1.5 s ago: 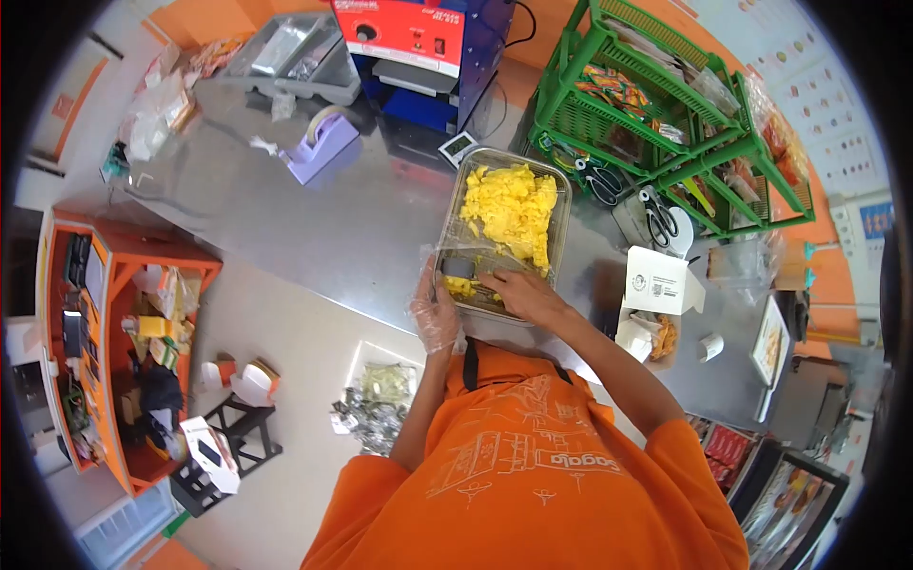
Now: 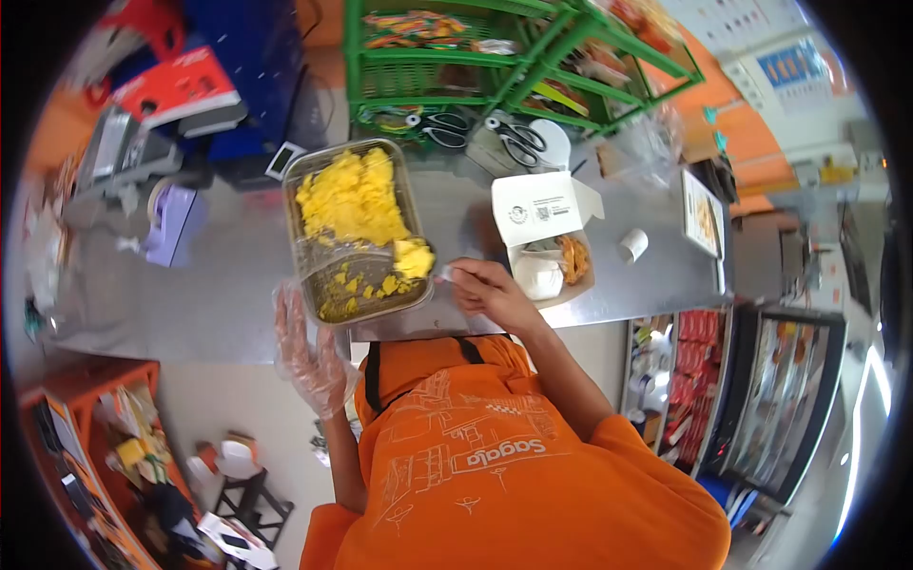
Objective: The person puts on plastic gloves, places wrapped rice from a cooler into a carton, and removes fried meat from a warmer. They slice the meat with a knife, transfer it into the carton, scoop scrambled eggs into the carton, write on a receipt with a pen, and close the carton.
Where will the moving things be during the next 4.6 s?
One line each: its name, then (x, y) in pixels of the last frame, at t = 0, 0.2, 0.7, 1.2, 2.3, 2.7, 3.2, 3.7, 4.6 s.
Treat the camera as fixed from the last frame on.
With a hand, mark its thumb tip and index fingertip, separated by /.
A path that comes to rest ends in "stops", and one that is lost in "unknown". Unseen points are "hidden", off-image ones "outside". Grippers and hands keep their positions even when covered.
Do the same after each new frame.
dark measuring scoop: (418, 262) (519, 267) (534, 275) (564, 262) (516, 228) (337, 286) stops
portion of scrambled eggs: (412, 258) (516, 262) (517, 281) stops
clear plastic glove: (310, 356) (310, 341) (328, 327) (366, 301) (493, 311) (304, 390) (408, 296) (564, 228) (581, 164)
black pen: (578, 168) (578, 168) (578, 168) (578, 168) (578, 168) (578, 168) (578, 168) (578, 168) (571, 199)
left hand: (328, 321)/(300, 291) (326, 309)/(309, 280) (340, 290)/(332, 270) (402, 289)/(388, 273) (524, 310)/(522, 302) (313, 347)/(314, 339) (413, 271)/(421, 264) (497, 339)/(484, 281) (634, 292)/(631, 285)
right hand: (456, 275)/(440, 283) (545, 289)/(532, 289) (556, 318)/(549, 288) (582, 299)/(579, 281) (552, 277)/(545, 261) (385, 283)/(385, 267) (443, 330)/(435, 304) (636, 208)/(631, 197) (584, 196)/(576, 182)

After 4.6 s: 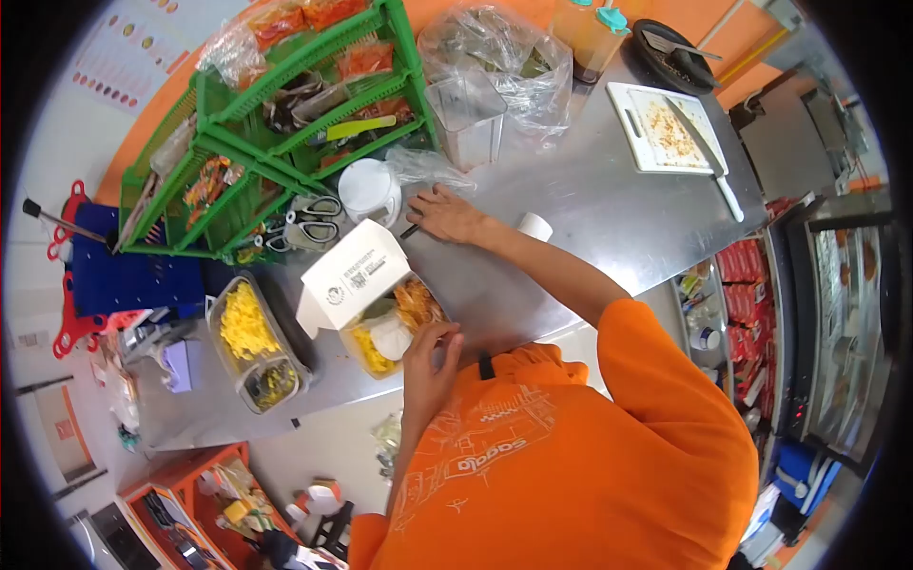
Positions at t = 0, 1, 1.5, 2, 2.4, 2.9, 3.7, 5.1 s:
orange and white food carton: (379, 308) (379, 308) (379, 308) (379, 308) (379, 308) (379, 308) (379, 308) (394, 327)
black pen: (412, 229) (558, 258) (556, 260) (559, 264) (561, 263) (558, 266) (579, 267) (515, 212)
white paper receipt: (534, 228) (520, 249) (519, 247) (519, 249) (518, 250) (518, 250) (518, 251) (490, 253)
left hand: (463, 337)/(462, 328) (518, 277)/(513, 240) (518, 277)/(514, 240) (518, 278)/(514, 240) (518, 277)/(514, 240) (518, 276)/(513, 241) (518, 277)/(514, 241) (345, 350)/(357, 345)
right hand: (422, 219)/(408, 209) (530, 258)/(527, 257) (525, 264)/(527, 260) (528, 263)/(531, 261) (530, 261)/(533, 259) (528, 268)/(532, 266) (550, 266)/(553, 263) (428, 296)/(423, 284)

